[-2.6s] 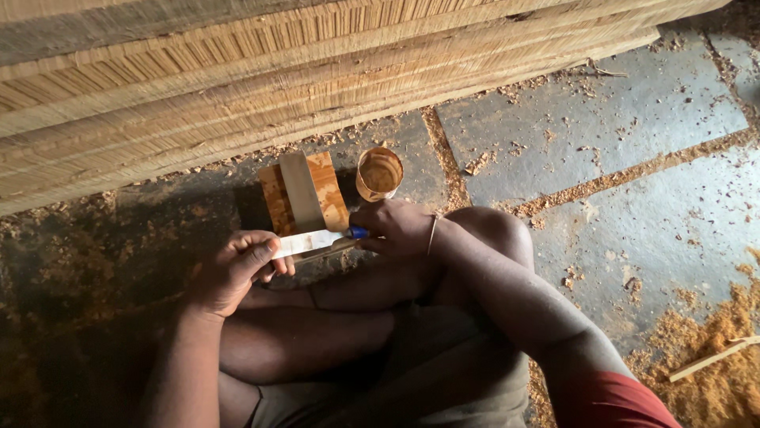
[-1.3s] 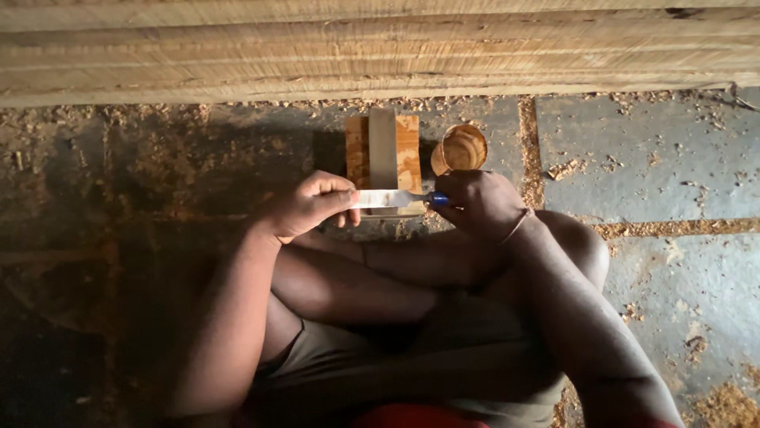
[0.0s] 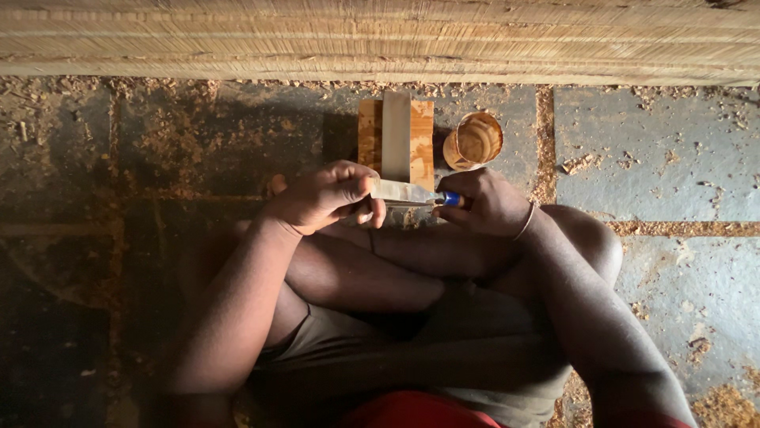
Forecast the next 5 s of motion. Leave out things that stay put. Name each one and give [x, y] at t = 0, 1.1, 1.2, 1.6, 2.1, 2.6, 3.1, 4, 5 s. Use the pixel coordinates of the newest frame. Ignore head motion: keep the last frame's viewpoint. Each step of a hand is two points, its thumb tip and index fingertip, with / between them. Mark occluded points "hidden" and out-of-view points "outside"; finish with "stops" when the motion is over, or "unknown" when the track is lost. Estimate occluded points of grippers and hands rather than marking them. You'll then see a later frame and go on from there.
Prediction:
chisel with wooden handle and blue collar: [444, 197] [445, 197] [445, 197] [444, 200] [445, 198] [448, 198] [512, 166] [559, 126] [584, 167]
left hand: [366, 183]/[374, 216] [373, 201]/[376, 213] [372, 200]/[379, 216] [366, 192]/[376, 217] [368, 179]/[378, 213] [375, 203]/[384, 220] [388, 159]/[391, 166] [416, 232]/[424, 212] [442, 258]/[447, 235]
right hand: [438, 214]/[439, 198] [439, 213]/[440, 195] [439, 213]/[438, 194] [440, 214]/[439, 196] [439, 214]/[439, 197] [439, 208]/[436, 195] [488, 174]/[494, 162] [585, 116]/[555, 107] [603, 148]/[610, 110]

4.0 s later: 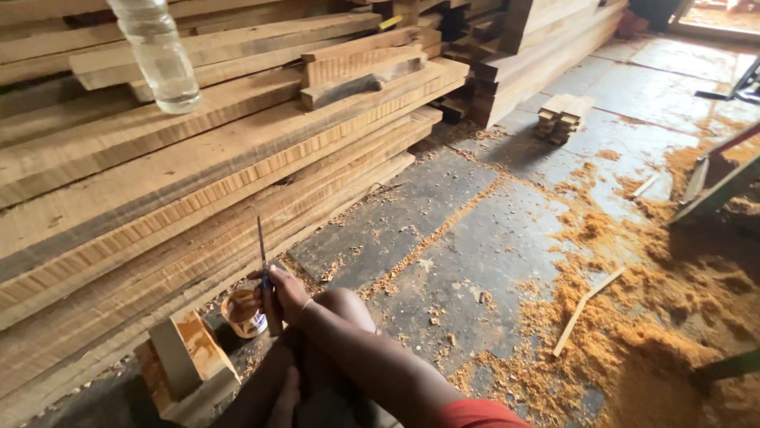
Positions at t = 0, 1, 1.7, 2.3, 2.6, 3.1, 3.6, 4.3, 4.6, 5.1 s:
chisel with wooden handle and blue collar: [267, 283] [280, 293] [291, 298] [280, 295] [274, 294] [253, 334] [217, 349] [234, 357] [237, 363] [244, 365]
left hand: outside/[227, 416] outside/[273, 412] outside outside outside [175, 419]/[167, 399] [213, 413]/[163, 372] [222, 412]/[185, 382] [198, 404]/[124, 398] [204, 410]/[122, 416]
right hand: [275, 268]/[255, 278] [275, 278]/[265, 260] [276, 281]/[263, 273] [270, 310]/[267, 303] [261, 303]/[262, 302] [244, 344]/[234, 338] [217, 357]/[202, 354] [228, 370]/[213, 365] [225, 377]/[211, 370] [227, 380]/[214, 373]

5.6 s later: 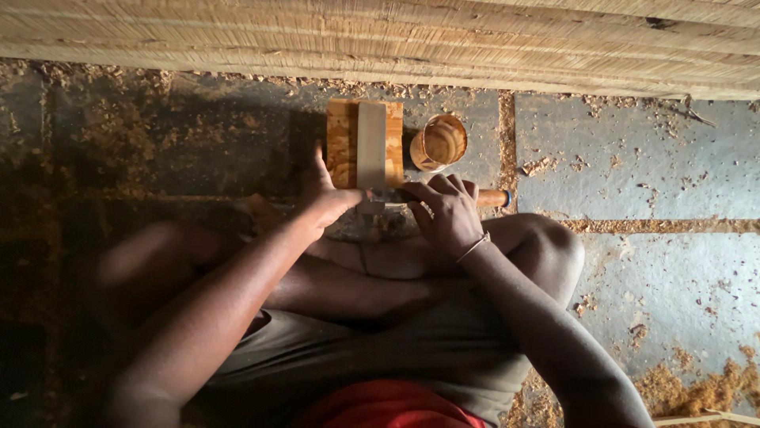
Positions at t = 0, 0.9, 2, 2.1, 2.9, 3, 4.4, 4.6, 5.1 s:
chisel with wooden handle and blue collar: [425, 196] [423, 199] [414, 198] [414, 185] [408, 199] [410, 184] [410, 193] [411, 172] [407, 167]
left hand: [369, 196]/[313, 144] [370, 198]/[315, 155] [367, 197]/[310, 147] [369, 179]/[307, 126] [365, 191]/[313, 145] [367, 178]/[316, 134] [367, 190]/[320, 143] [371, 163]/[320, 123] [364, 164]/[310, 123]
right hand: [410, 205]/[404, 185] [407, 209]/[402, 189] [399, 206]/[398, 193] [397, 193]/[397, 183] [399, 205]/[398, 189] [395, 192]/[396, 181] [399, 200]/[397, 187] [402, 180]/[400, 173] [399, 175]/[397, 162]

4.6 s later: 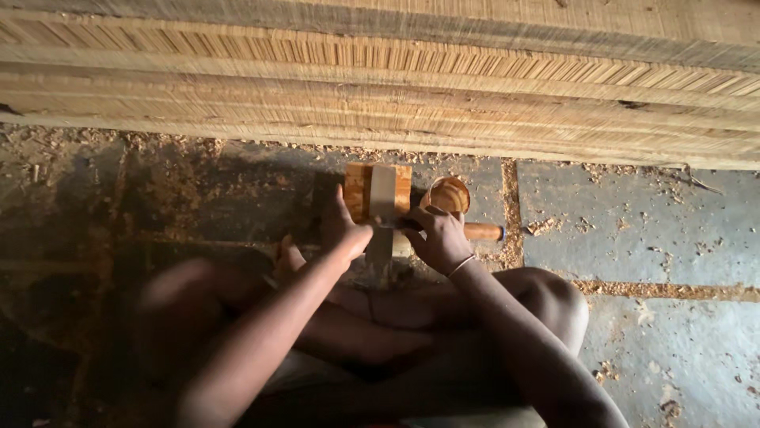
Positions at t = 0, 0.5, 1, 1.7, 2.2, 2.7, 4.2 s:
chisel with wooden handle and blue collar: [414, 226] [411, 221] [405, 229] [405, 251] [407, 247] [407, 245] [409, 217]
left hand: [379, 217]/[335, 181] [372, 217]/[327, 181] [369, 223]/[327, 189] [365, 251]/[325, 205] [369, 242]/[328, 192] [368, 240]/[324, 189] [370, 212]/[322, 169]
right hand: [405, 233]/[404, 226] [402, 228]/[401, 216] [396, 234]/[394, 223] [395, 262]/[392, 243] [396, 254]/[394, 238] [397, 249]/[390, 234] [396, 222]/[394, 213]

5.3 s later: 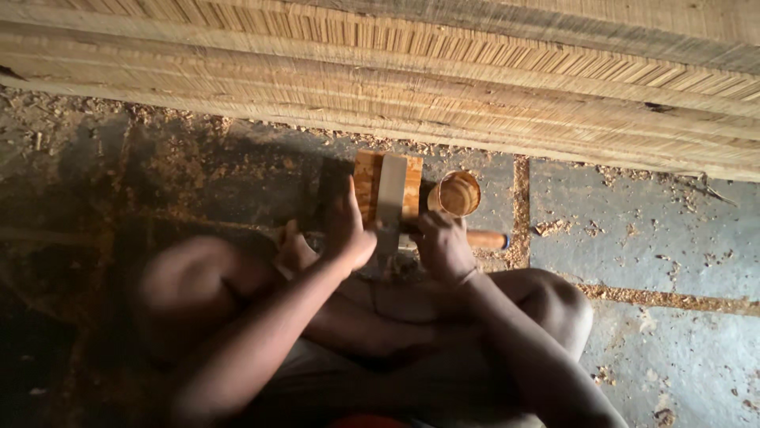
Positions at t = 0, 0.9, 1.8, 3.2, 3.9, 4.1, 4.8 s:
chisel with wooden handle and blue collar: [420, 232] [415, 225] [416, 224] [422, 214] [419, 252] [421, 211] [420, 250]
left hand: [377, 221]/[346, 178] [375, 219]/[341, 174] [378, 211]/[334, 164] [381, 207]/[339, 159] [378, 245]/[337, 195] [381, 202]/[337, 156] [382, 246]/[343, 200]
right hand: [413, 237]/[411, 225] [409, 229]/[409, 219] [411, 228]/[409, 219] [418, 222]/[416, 212] [421, 255]/[412, 241] [414, 217]/[415, 208] [420, 257]/[418, 245]

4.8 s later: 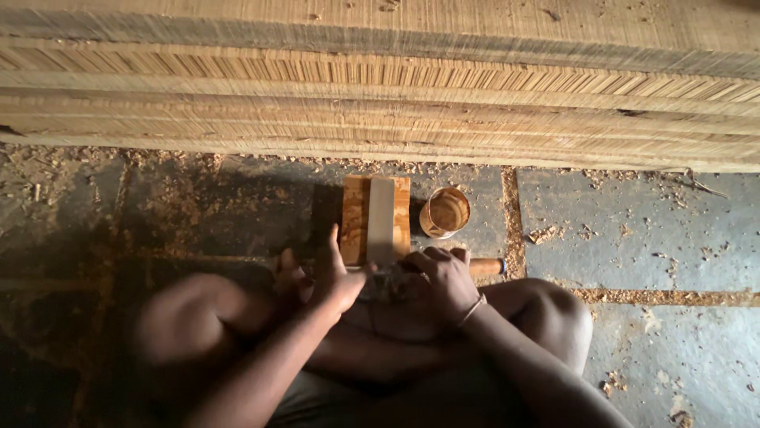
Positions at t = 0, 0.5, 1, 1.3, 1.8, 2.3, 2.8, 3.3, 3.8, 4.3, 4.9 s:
chisel with wooden handle and blue collar: [411, 267] [411, 266] [409, 272] [411, 249] [408, 254] [410, 263] [412, 272] [410, 278] [412, 274] [412, 266] [409, 234]
left hand: [374, 266]/[332, 224] [377, 264]/[327, 224] [372, 268]/[326, 223] [375, 243]/[325, 202] [370, 251]/[325, 210] [371, 255]/[325, 215] [373, 270]/[331, 224] [374, 274]/[328, 227] [374, 273]/[331, 226] [373, 259]/[336, 219] [367, 229]/[322, 186]
right hand: [410, 274]/[407, 262] [413, 269]/[405, 258] [406, 277]/[403, 267] [407, 253]/[406, 244] [406, 262]/[403, 254] [406, 271]/[404, 257] [411, 276]/[405, 265] [408, 281]/[404, 270] [414, 280]/[407, 265] [409, 272]/[408, 261] [404, 240]/[405, 231]

